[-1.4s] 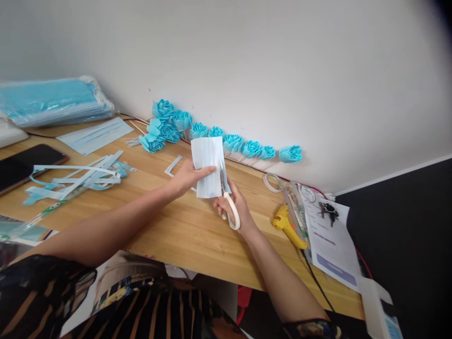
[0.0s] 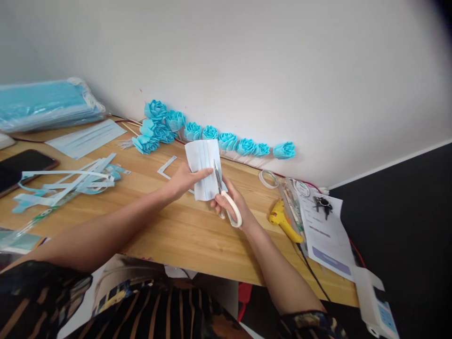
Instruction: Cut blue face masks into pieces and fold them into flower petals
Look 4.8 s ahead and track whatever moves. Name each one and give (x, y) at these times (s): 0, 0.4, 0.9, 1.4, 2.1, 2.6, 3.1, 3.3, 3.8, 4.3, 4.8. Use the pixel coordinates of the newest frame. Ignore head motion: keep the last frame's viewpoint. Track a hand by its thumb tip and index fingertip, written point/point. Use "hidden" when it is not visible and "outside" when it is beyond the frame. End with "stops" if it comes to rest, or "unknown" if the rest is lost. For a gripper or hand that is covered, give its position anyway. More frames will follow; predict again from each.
pleated white and blue face mask piece: (204, 169) (206, 172) (206, 172) (206, 172) (205, 173) (205, 177) (207, 179) (208, 180) (207, 180) (207, 181) (205, 187)

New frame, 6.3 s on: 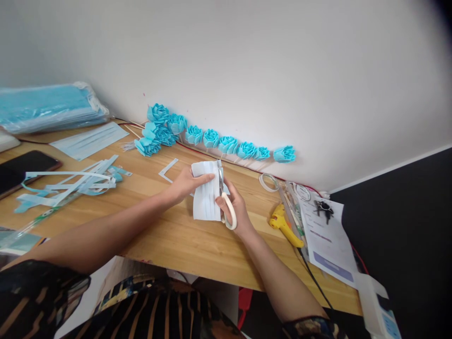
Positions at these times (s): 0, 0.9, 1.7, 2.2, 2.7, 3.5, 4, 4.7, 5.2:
white-handled scissors: (223, 195) (224, 195) (224, 195) (225, 192) (228, 194) (238, 186) (222, 186) (218, 189) (217, 195)
thin white mask edge strips: (165, 169) (165, 169) (165, 169) (165, 169) (165, 169) (165, 169) (165, 169) (165, 169) (154, 164)
left hand: (215, 175)/(212, 176) (217, 177)/(213, 179) (217, 177)/(213, 180) (215, 176)/(212, 179) (213, 173)/(221, 172) (208, 167)/(213, 169) (206, 164)/(212, 164) (204, 157)/(213, 164) unknown
right hand: (215, 196)/(220, 176) (216, 196)/(218, 177) (215, 196)/(220, 176) (216, 194)/(222, 175) (230, 193)/(215, 177) (228, 188)/(228, 171) (219, 191)/(221, 175) (219, 198)/(214, 187) (220, 199)/(213, 191)

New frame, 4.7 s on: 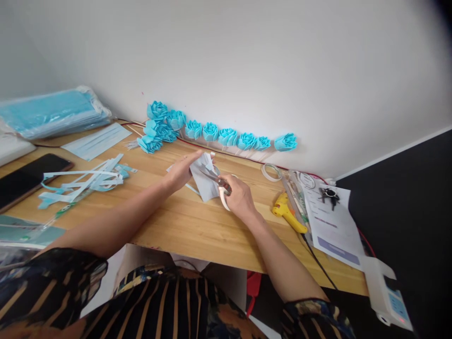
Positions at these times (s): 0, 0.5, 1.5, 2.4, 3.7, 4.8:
white-handled scissors: (220, 181) (219, 186) (230, 176) (251, 167) (255, 176) (254, 176)
pleated white and blue face mask piece: (206, 178) (210, 191) (214, 172) (237, 172) (236, 179) (236, 181)
thin white mask edge strips: (170, 169) (158, 162) (127, 146) (129, 154) (125, 165) (125, 165)
right hand: (222, 189)/(216, 179) (222, 190)/(215, 183) (230, 182)/(226, 171) (240, 173)/(243, 162) (243, 179)/(247, 170) (242, 181)/(246, 171)

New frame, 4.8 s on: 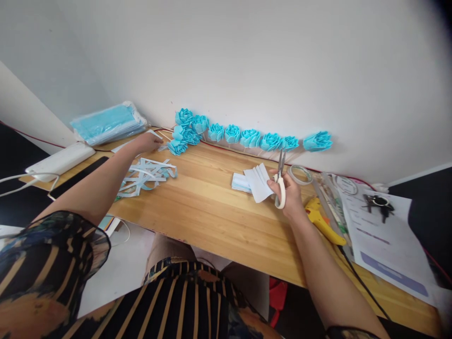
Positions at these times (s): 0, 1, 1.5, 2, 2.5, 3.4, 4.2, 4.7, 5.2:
white-handled scissors: (280, 178) (280, 177) (281, 178) (289, 171) (283, 165) (266, 164) (266, 166) (255, 169) (267, 165)
pleated white and blue face mask piece: (259, 183) (259, 182) (260, 180) (253, 171) (240, 160) (234, 165) (233, 173) (229, 162) (235, 155)
left hand: (159, 146)/(163, 144) (150, 150)/(157, 150) (164, 146)/(171, 147) (249, 169)/(260, 172) (245, 156)/(244, 156) (229, 153)/(224, 161) (226, 154)/(225, 161) (224, 149)/(226, 152) (229, 158)/(226, 161)
right hand: (266, 183)/(270, 173) (266, 181)/(271, 173) (265, 181)/(270, 172) (269, 179)/(272, 163) (272, 165)/(271, 159) (253, 165)/(258, 158) (253, 167)/(257, 159) (242, 174)/(246, 164) (253, 167)/(260, 159)

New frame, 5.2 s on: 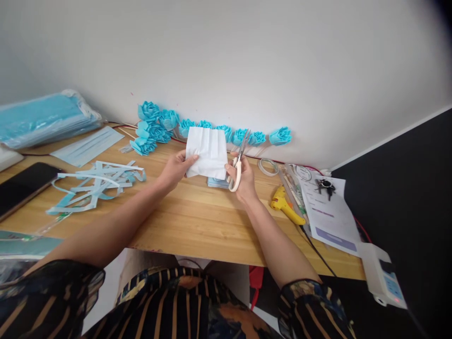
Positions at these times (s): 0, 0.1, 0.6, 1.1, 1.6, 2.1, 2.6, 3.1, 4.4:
white-handled scissors: (239, 161) (238, 161) (237, 161) (243, 159) (240, 160) (240, 160) (242, 157) (243, 175) (250, 177)
pleated white and blue face mask piece: (207, 153) (206, 153) (209, 161) (211, 159) (212, 163) (208, 162) (181, 145) (184, 147) (184, 150)
left hand: (201, 156)/(199, 158) (199, 155)/(198, 158) (206, 163)/(206, 157) (205, 168)/(204, 158) (210, 175)/(212, 158) (200, 163)/(208, 160) (179, 141)/(184, 135) (181, 142)/(186, 138) (182, 143)/(188, 141)
right hand: (225, 164)/(232, 154) (224, 165)/(230, 155) (223, 165)/(228, 154) (228, 164)/(233, 153) (227, 164)/(232, 153) (226, 166)/(230, 154) (236, 166)/(239, 153) (242, 177)/(239, 170) (222, 179)/(216, 178)

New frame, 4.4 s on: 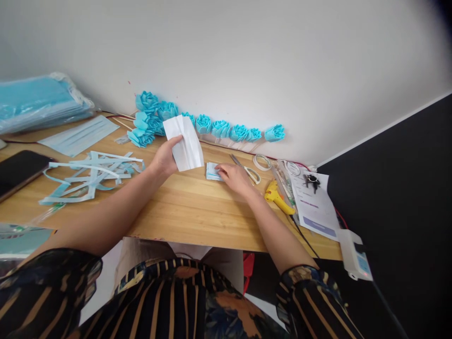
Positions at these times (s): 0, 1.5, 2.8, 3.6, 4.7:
pleated white and blue face mask piece: (184, 142) (210, 158) (213, 163) (209, 160) (204, 161)
left hand: (183, 136)/(189, 134) (207, 153)/(206, 155) (203, 156)/(197, 156) (197, 146)/(193, 148) (195, 144)/(190, 147)
right hand: (220, 172)/(215, 171) (226, 159)/(227, 168) (227, 159)/(228, 148) (223, 160)/(220, 157) (212, 174)/(212, 158)

